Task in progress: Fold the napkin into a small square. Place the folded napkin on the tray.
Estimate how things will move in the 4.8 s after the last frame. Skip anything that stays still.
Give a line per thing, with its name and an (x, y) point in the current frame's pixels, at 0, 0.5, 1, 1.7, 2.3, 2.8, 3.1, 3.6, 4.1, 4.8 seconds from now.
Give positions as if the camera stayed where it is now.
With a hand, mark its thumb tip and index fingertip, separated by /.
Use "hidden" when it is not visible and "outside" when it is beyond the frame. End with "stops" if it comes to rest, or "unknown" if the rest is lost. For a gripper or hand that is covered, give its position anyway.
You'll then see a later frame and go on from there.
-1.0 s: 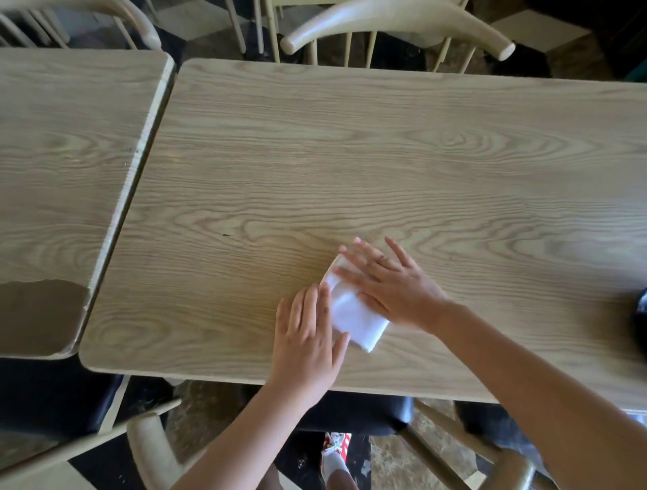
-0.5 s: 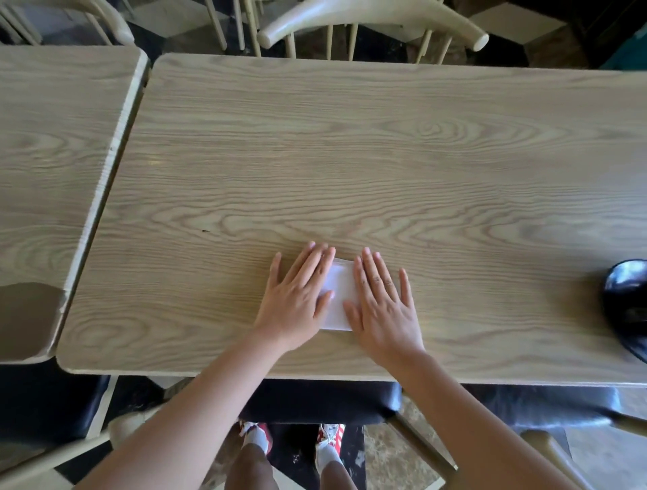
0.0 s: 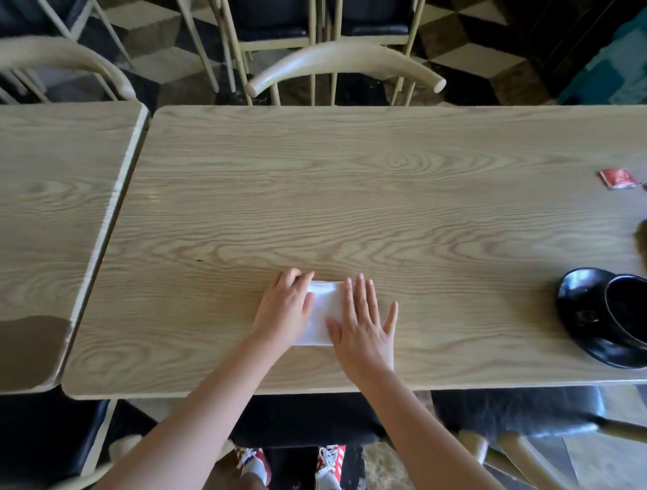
white cloth napkin: (319, 313) (324, 320) (347, 301) (312, 316) outside outside hidden outside outside outside
left hand: (308, 293)/(310, 277) (314, 307)/(314, 301) (316, 320)/(308, 275) (264, 386)/(265, 287) outside/(224, 488) unknown
right hand: (332, 318)/(351, 281) (342, 304)/(359, 266) (379, 255)/(374, 257) (368, 342)/(345, 273) outside/(401, 485) unknown

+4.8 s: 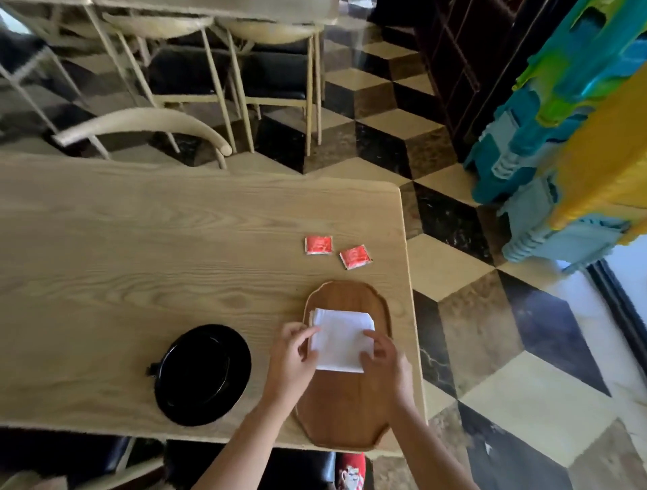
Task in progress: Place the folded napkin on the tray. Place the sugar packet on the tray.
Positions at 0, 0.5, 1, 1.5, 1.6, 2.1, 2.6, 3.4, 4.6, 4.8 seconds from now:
red sugar packet: (318, 245) (318, 245) (318, 245) (318, 245) (318, 245) (323, 246) (297, 238) (259, 280) (311, 382) (319, 418)
red sugar packet: (355, 257) (355, 257) (355, 257) (355, 257) (355, 257) (355, 256) (323, 235) (271, 284) (313, 388) (321, 423)
left hand: (311, 350)/(321, 328) (322, 353)/(329, 321) (343, 354)/(334, 324) (315, 246)/(313, 227) (313, 248)/(308, 228) (314, 257)/(317, 247) (308, 253)/(306, 239) (266, 304)/(253, 290) (284, 380)/(286, 373) (297, 410)/(299, 406)
right hand: (364, 355)/(361, 333) (364, 355)/(369, 328) (365, 337)/(369, 315) (361, 263)/(356, 240) (359, 263)/(356, 242) (362, 259)/(360, 250) (337, 240)/(323, 213) (286, 291)/(291, 305) (339, 389)/(334, 401) (343, 433)/(339, 434)

